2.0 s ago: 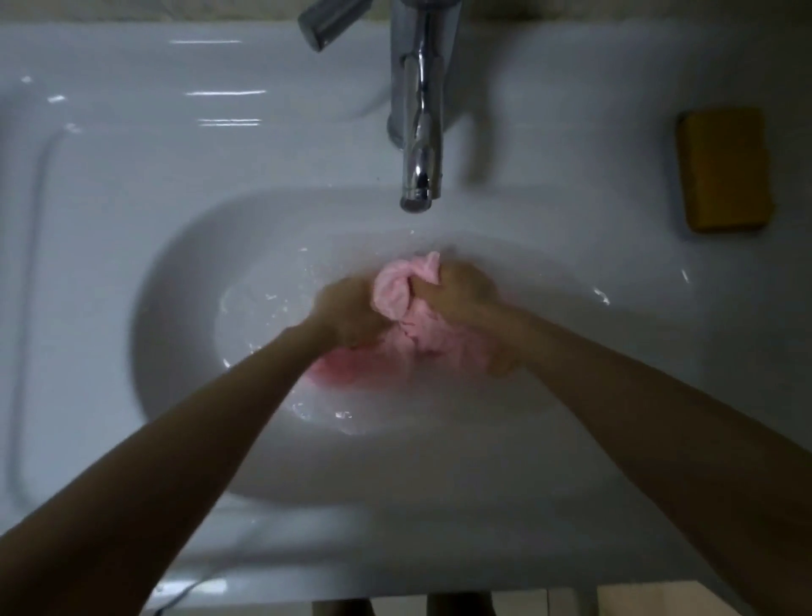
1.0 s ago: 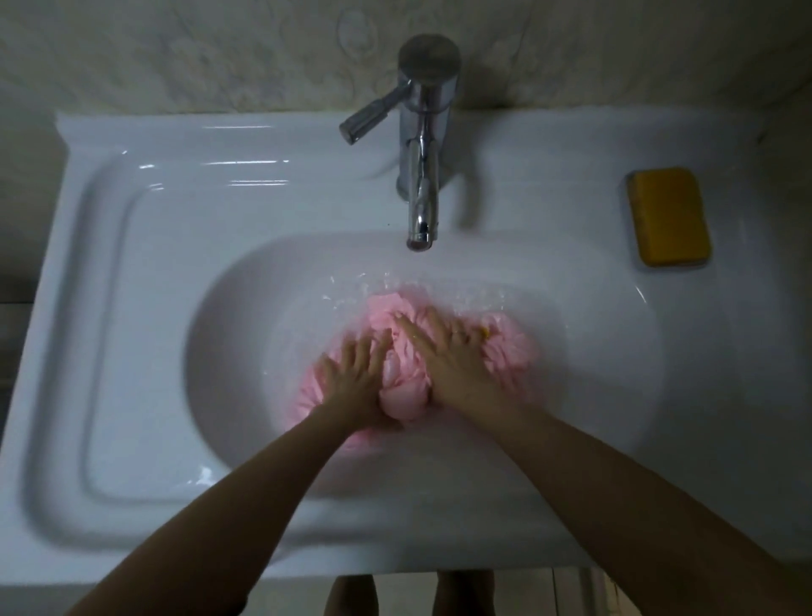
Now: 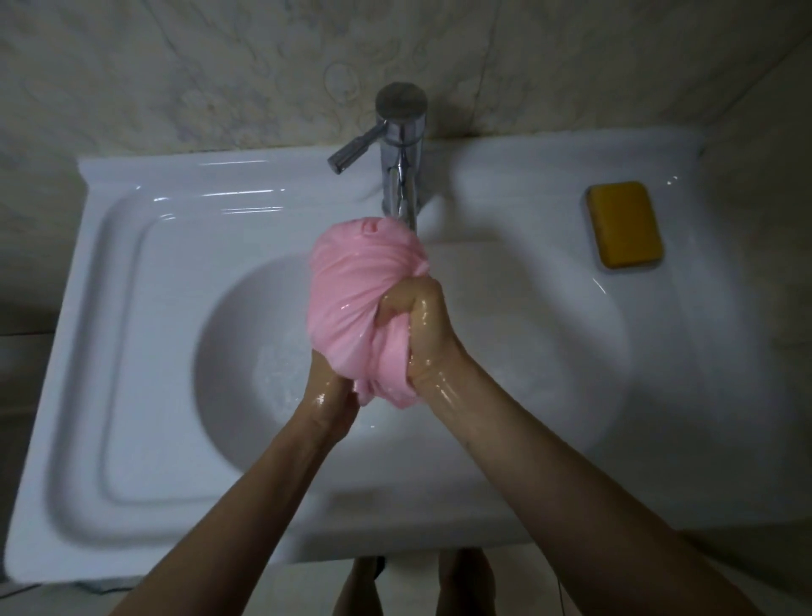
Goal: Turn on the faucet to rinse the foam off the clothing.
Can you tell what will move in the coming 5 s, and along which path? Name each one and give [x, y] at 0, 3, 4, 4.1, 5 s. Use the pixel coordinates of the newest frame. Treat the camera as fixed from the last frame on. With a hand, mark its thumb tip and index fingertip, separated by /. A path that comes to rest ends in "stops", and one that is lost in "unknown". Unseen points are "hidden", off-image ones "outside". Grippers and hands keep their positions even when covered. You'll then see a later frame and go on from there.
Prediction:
pink garment: [363, 305] [400, 372] [391, 378] [379, 380] [388, 380]
left hand: [374, 349]/[369, 358] [414, 405]/[388, 341] unknown
right hand: [366, 318]/[355, 294] [395, 389]/[403, 340] [401, 341]/[401, 336] [390, 327]/[376, 329] [398, 361]/[408, 339]

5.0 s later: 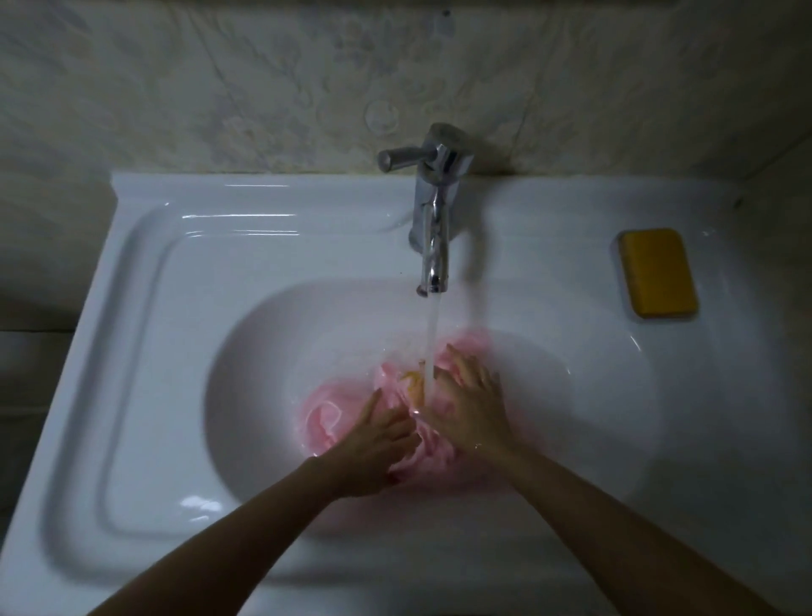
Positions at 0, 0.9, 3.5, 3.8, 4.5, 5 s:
pink garment: [403, 417] [412, 415] [397, 450] [397, 424] [426, 428] [412, 428]
chrome faucet lever handle: [405, 158] [405, 158] [405, 158] [405, 158] [394, 188] [394, 187]
left hand: [403, 491]/[402, 458] [416, 403]/[402, 376] unknown
right hand: [416, 399]/[425, 374] [438, 388]/[437, 388] [421, 427]/[414, 378] [470, 418]/[463, 381] [389, 247]/[365, 166] [399, 381]/[413, 339]

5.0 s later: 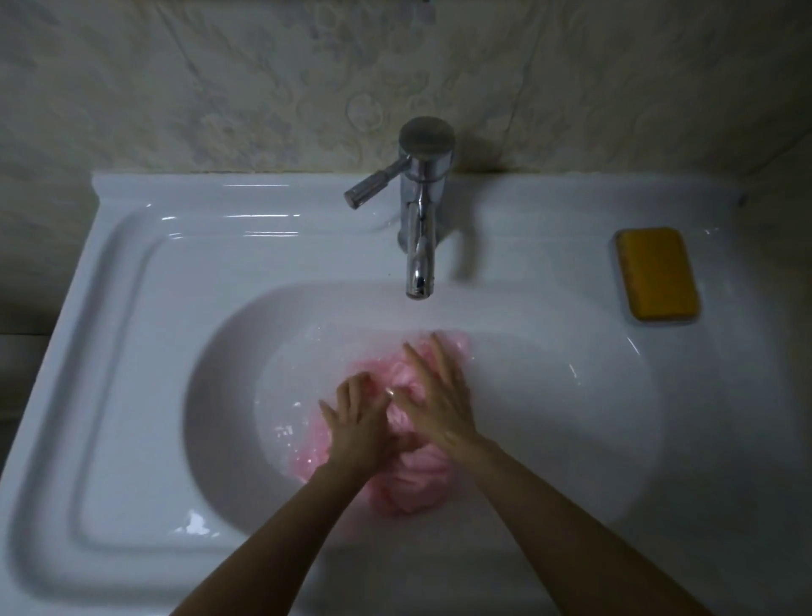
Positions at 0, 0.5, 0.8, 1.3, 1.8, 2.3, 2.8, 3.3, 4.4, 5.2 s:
pink garment: [401, 434] [398, 440] [399, 429] [400, 409] [405, 461] [403, 460] [407, 454] [415, 463] [410, 442] [400, 428]
left hand: [428, 433]/[402, 381] [402, 405]/[389, 399] unknown
right hand: [387, 386]/[404, 342] [404, 395]/[409, 387] unknown

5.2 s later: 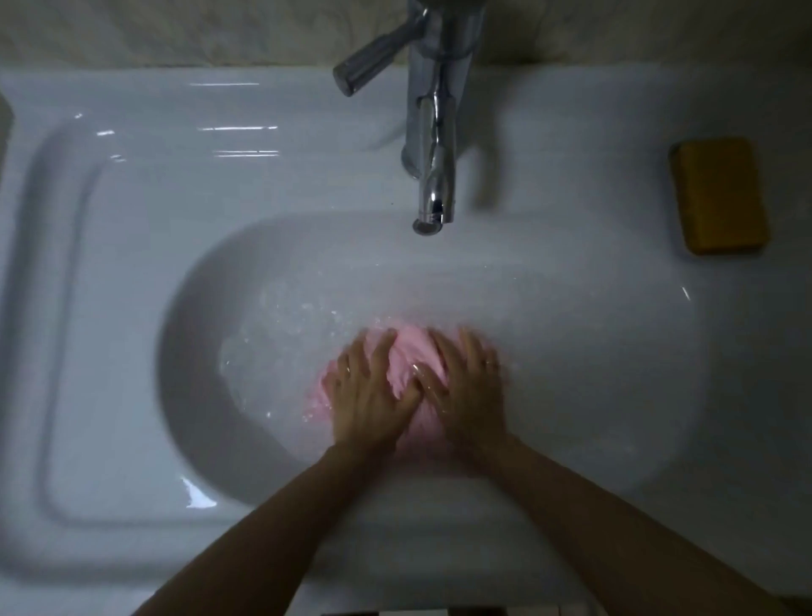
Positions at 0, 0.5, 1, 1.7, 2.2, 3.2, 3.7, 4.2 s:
pink garment: [409, 381] [410, 382] [407, 359] [408, 362] [407, 370] [410, 366] [414, 363] [419, 359]
left hand: [418, 374]/[389, 337] [404, 341]/[402, 347] [402, 290]/[386, 325] [391, 363]/[379, 344] [409, 329]/[402, 322] [418, 360]/[395, 328] unknown
right hand: [421, 356]/[433, 335] [417, 316]/[426, 340] [424, 319]/[446, 330] [413, 361]/[423, 333] [410, 324]/[421, 321] [413, 354]/[419, 320] unknown

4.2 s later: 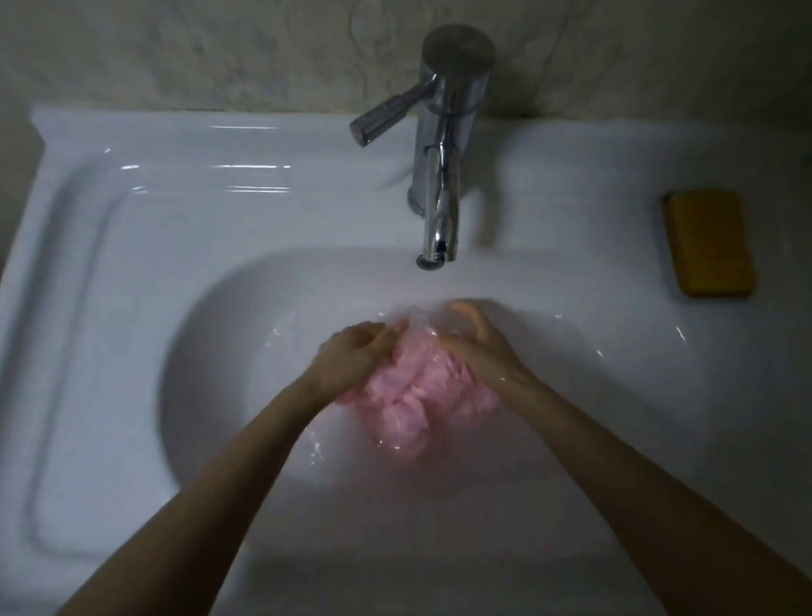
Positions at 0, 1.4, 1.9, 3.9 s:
pink garment: [419, 391] [421, 393] [418, 387] [419, 335]
left hand: [407, 316]/[396, 360] [408, 342]/[387, 361] [310, 369]/[301, 335] unknown
right hand: [432, 329]/[437, 318] [422, 337]/[430, 340] [529, 443]/[536, 430] [526, 340]/[510, 317]

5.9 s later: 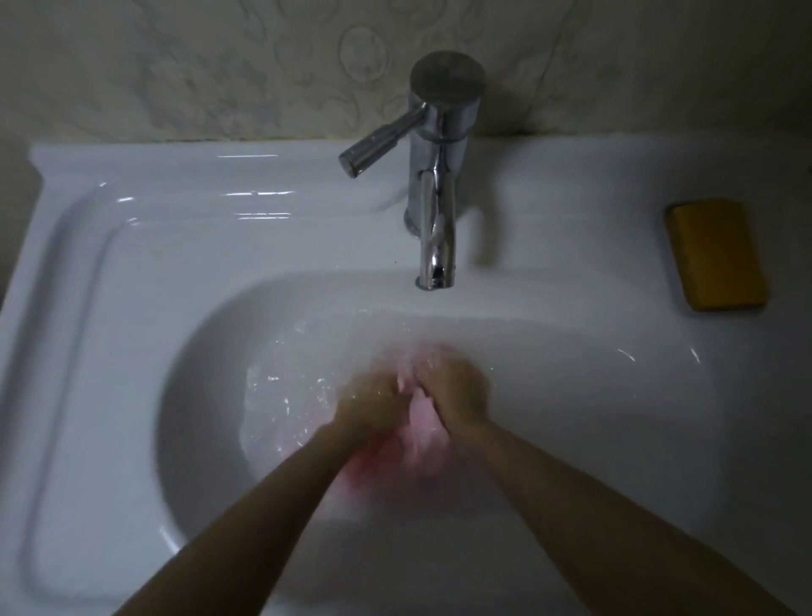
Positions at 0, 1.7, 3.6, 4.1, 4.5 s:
pink garment: [409, 429] hidden [417, 464] [417, 477] [418, 480]

